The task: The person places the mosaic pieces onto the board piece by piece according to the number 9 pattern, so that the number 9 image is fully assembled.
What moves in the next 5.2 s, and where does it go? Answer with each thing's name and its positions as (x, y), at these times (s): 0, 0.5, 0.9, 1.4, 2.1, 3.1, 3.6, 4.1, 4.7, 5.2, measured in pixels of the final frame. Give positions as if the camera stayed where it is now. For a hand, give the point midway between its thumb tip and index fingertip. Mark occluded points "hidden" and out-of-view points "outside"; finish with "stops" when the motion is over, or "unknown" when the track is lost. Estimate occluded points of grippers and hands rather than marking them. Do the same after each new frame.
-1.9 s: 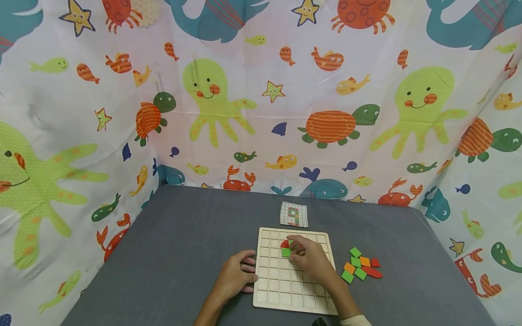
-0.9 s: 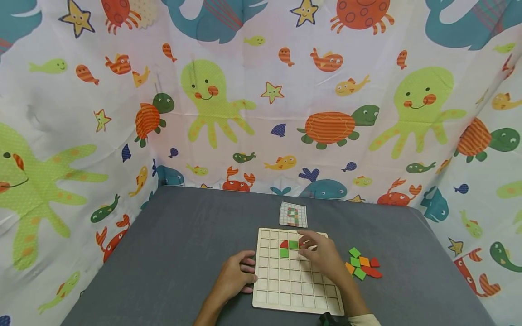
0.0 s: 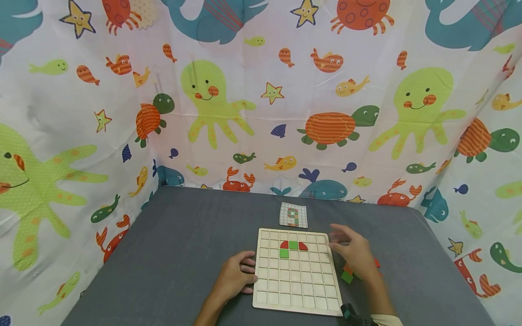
green square tile: (355, 253) (355, 253) (355, 253) (353, 252) (353, 251) (345, 247) (328, 247) (318, 249) (308, 253) (305, 254)
right hand: (331, 233) (346, 236) (353, 240) (353, 242) (355, 244) (347, 238) (331, 237) (320, 240) (310, 243) (307, 245)

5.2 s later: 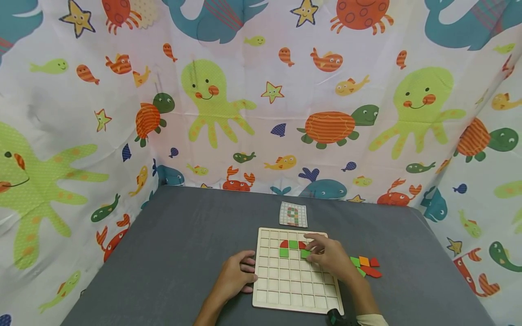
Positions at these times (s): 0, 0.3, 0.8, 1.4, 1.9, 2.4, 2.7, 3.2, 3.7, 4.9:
right hand: (307, 245) (307, 245) (306, 246) (323, 244) (344, 244) (363, 251) (369, 254) (373, 255) stops

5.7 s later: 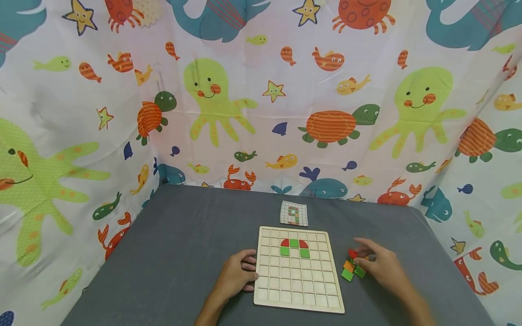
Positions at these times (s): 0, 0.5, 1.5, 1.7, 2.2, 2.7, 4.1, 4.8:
red quarter-circle tile: (353, 254) (330, 255) (302, 260) (299, 260) (291, 262) (289, 262) stops
right hand: (354, 249) (331, 250) (303, 254) (300, 254) (291, 256) (288, 256) (289, 252) (314, 245)

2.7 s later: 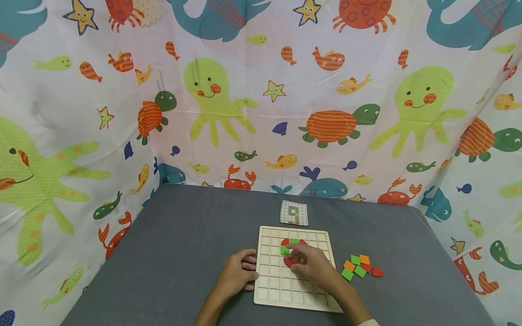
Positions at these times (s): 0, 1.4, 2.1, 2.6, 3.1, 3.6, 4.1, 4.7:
right hand: (289, 256) (289, 252) (314, 245) (331, 244) (342, 247) (352, 252) stops

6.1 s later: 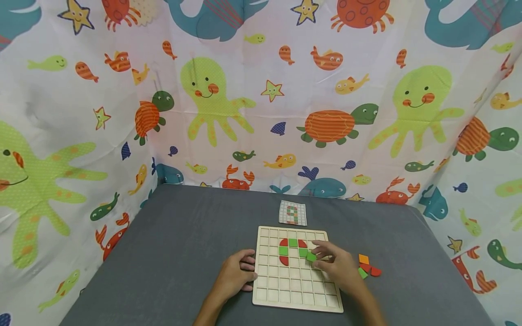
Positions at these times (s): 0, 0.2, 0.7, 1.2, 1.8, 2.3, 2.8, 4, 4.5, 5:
green square tile: (311, 257) (307, 259) (302, 261) (299, 263) (296, 263) stops
right hand: (313, 250) (308, 252) (303, 254) (300, 255) (299, 255) (298, 256) (295, 258) (331, 248) (342, 250) (345, 252)

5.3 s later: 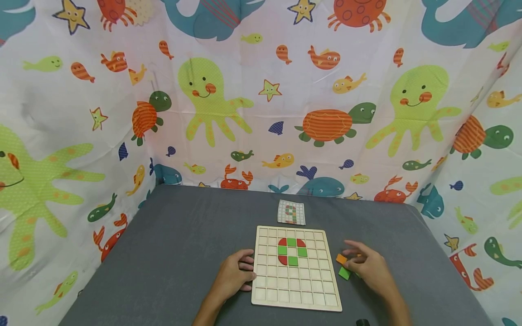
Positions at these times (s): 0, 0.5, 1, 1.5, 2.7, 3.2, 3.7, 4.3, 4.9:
orange square tile: (342, 259) (341, 257) (340, 257) (338, 255) (314, 255) (308, 259) (306, 261) stops
right hand: (344, 251) (343, 250) (342, 251) (340, 248) (317, 250) (310, 252) stops

